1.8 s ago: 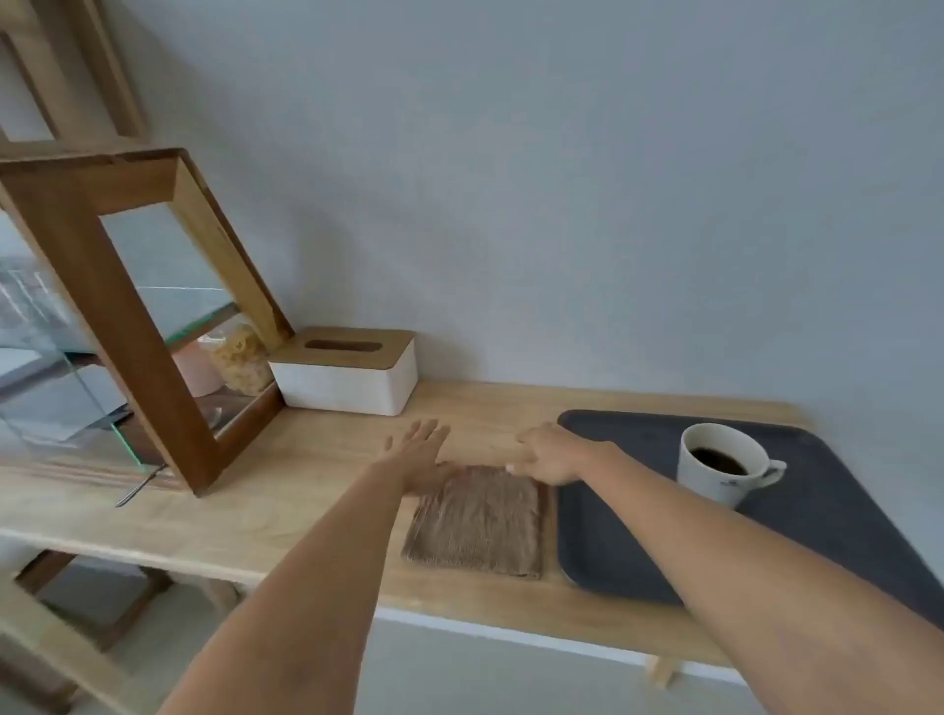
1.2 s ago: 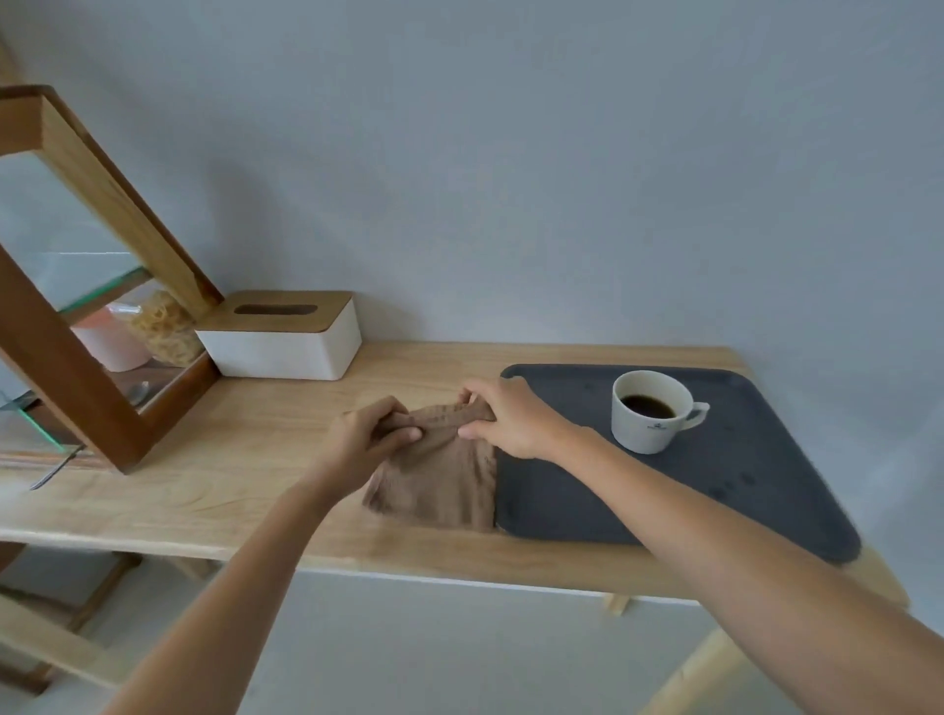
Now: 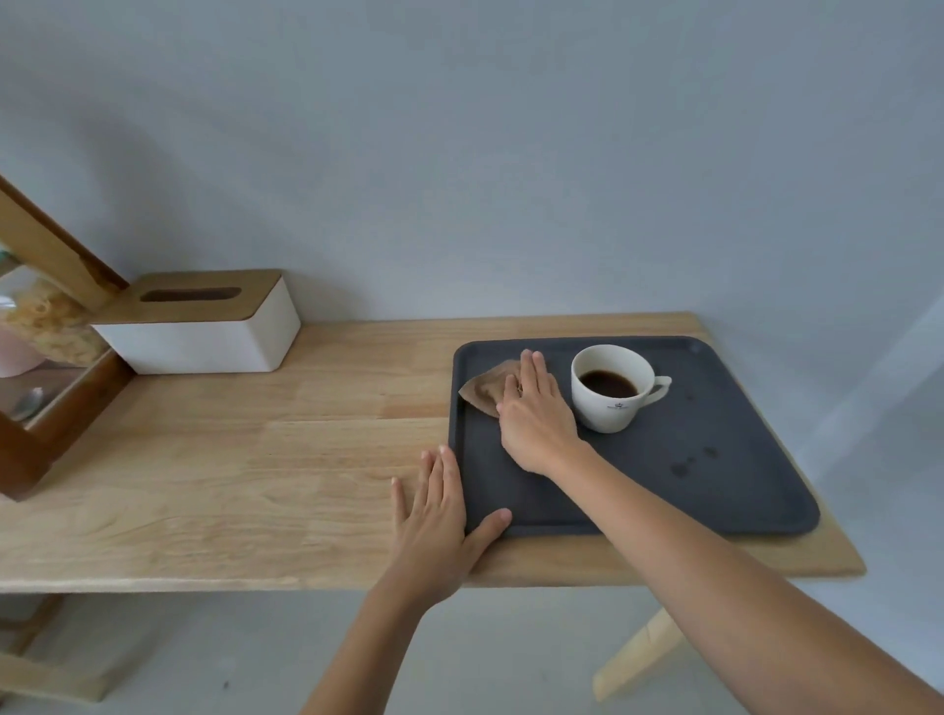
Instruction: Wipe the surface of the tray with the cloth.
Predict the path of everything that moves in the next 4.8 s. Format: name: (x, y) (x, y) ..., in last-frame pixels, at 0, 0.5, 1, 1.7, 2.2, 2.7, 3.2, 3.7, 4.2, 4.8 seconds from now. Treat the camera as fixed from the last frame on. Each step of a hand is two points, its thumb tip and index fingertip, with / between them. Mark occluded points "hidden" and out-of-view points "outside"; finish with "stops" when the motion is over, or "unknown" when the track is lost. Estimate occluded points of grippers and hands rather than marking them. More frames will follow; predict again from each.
brown cloth: (493, 388) (497, 356) (478, 419) (507, 455) (629, 469) (673, 460) (679, 475) (679, 475) (679, 475) (664, 470)
white cup of coffee: (611, 388) (611, 388) (611, 388) (611, 388) (611, 388) (611, 388) (613, 387) (541, 351) (501, 348) (503, 348)
left hand: (503, 505)/(441, 442) (502, 505)/(442, 443) (519, 516)/(444, 441) (520, 520)/(442, 442) (518, 519)/(442, 443) (523, 515)/(447, 438) (617, 419)/(579, 375) (543, 368)/(516, 332) (500, 362)/(480, 331) (527, 451)/(484, 412)
right hand: (510, 406)/(516, 368) (501, 384)/(520, 343) (496, 438)/(481, 404) (532, 475)/(501, 447) (667, 478)/(626, 464) (714, 476)/(677, 446) (644, 419)/(636, 369) (567, 373)/(563, 337) (525, 367)/(522, 328) (670, 472)/(638, 448)

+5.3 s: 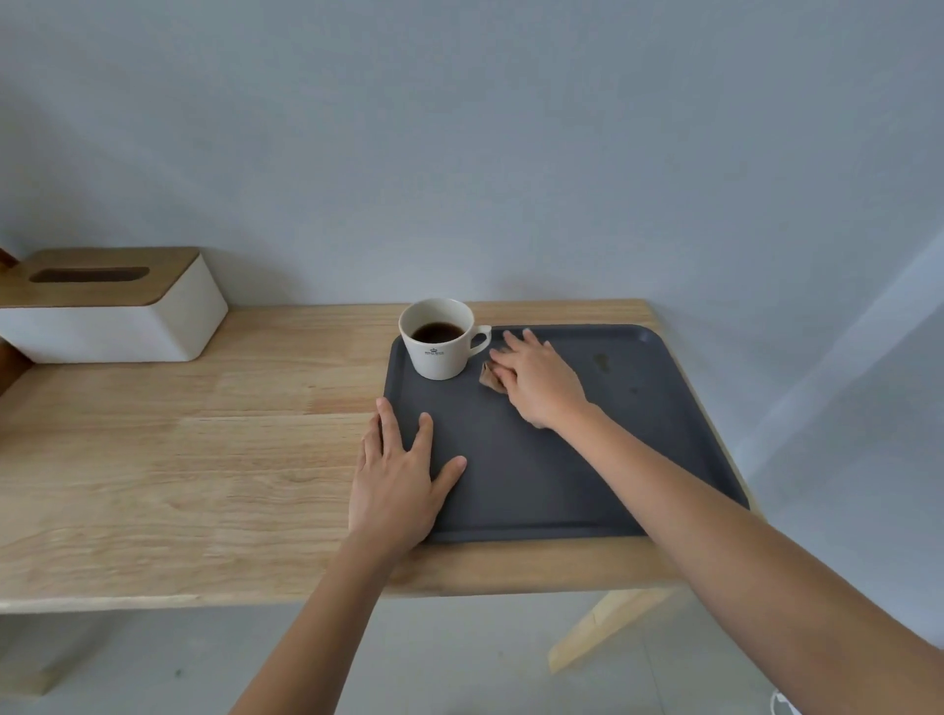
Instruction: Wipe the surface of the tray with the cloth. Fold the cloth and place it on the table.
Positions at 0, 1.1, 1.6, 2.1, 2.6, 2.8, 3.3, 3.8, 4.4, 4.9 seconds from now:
brown cloth: (494, 374) (577, 347) (527, 418) (584, 374) (552, 454) (555, 460) (558, 437) (410, 447) (210, 397) (256, 496)
left hand: (459, 454)/(423, 410) (458, 451)/(422, 411) (459, 452)/(423, 410) (459, 450)/(424, 409) (455, 447)/(424, 409) (440, 431)/(422, 401) (578, 509)/(550, 404) (389, 417)/(346, 382) (210, 399)/(167, 391) (252, 541)/(247, 454)
right hand: (500, 363)/(493, 352) (591, 339)/(588, 338) (542, 419)/(540, 392) (601, 374)/(598, 361) (550, 423)/(527, 395) (594, 467)/(613, 432) (573, 427)/(570, 447) (421, 350)/(497, 345) (324, 367)/(284, 359) (294, 543)/(330, 435)

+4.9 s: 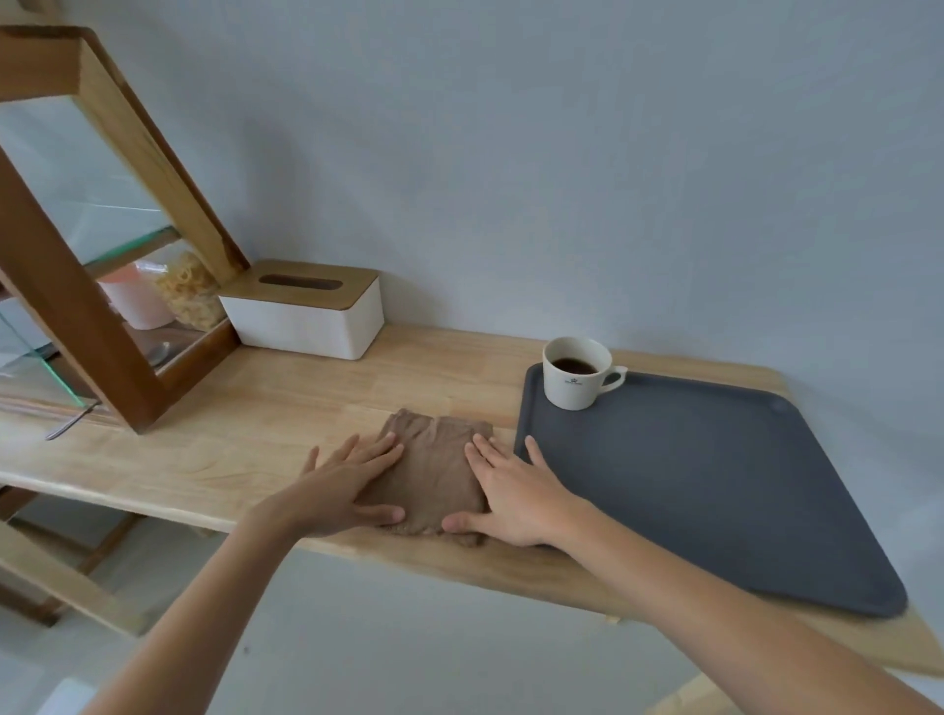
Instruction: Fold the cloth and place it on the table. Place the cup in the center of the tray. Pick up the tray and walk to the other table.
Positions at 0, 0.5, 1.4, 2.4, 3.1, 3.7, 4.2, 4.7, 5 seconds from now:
brown cloth: (431, 472) (451, 468) (451, 468) (451, 468) hidden hidden hidden hidden hidden
white cup of coffee: (575, 373) (575, 373) (669, 411) (675, 435) outside hidden hidden hidden hidden
dark gray tray: (693, 479) (693, 479) (693, 479) (673, 485) outside outside hidden hidden hidden
left hand: (405, 515)/(402, 442) (524, 399)/(507, 347) (663, 438)/(637, 394) (539, 419)/(533, 407) (916, 534)/(903, 497) outside outside outside outside
right hand: (442, 524)/(470, 439) (608, 395)/(629, 369) (694, 445)/(698, 403) (855, 503)/(838, 463) outside unknown

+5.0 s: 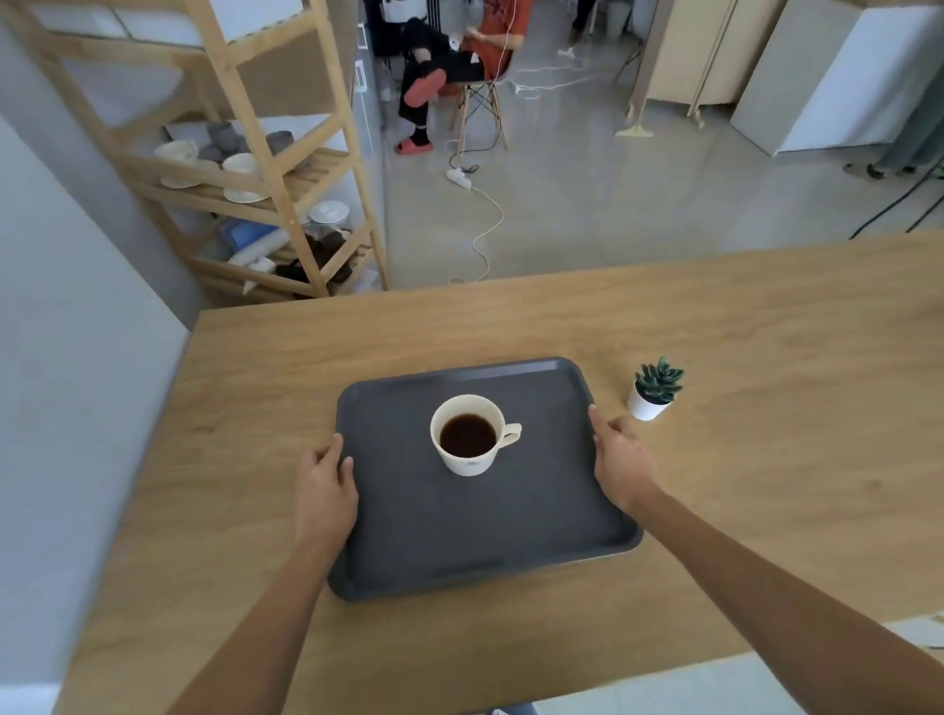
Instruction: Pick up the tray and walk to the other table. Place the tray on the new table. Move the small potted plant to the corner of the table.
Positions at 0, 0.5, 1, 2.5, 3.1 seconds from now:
small succulent in white pot: (653, 391) (653, 391) (653, 391) (353, 300) (207, 324)
left hand: (345, 463)/(334, 441) (347, 465)/(334, 441) (405, 462)/(400, 417) (332, 304)/(328, 285) (191, 330)/(196, 322)
right hand: (603, 445)/(594, 406) (591, 445)/(593, 409) (536, 458)/(534, 412) (381, 327)/(359, 295) (229, 346)/(231, 324)

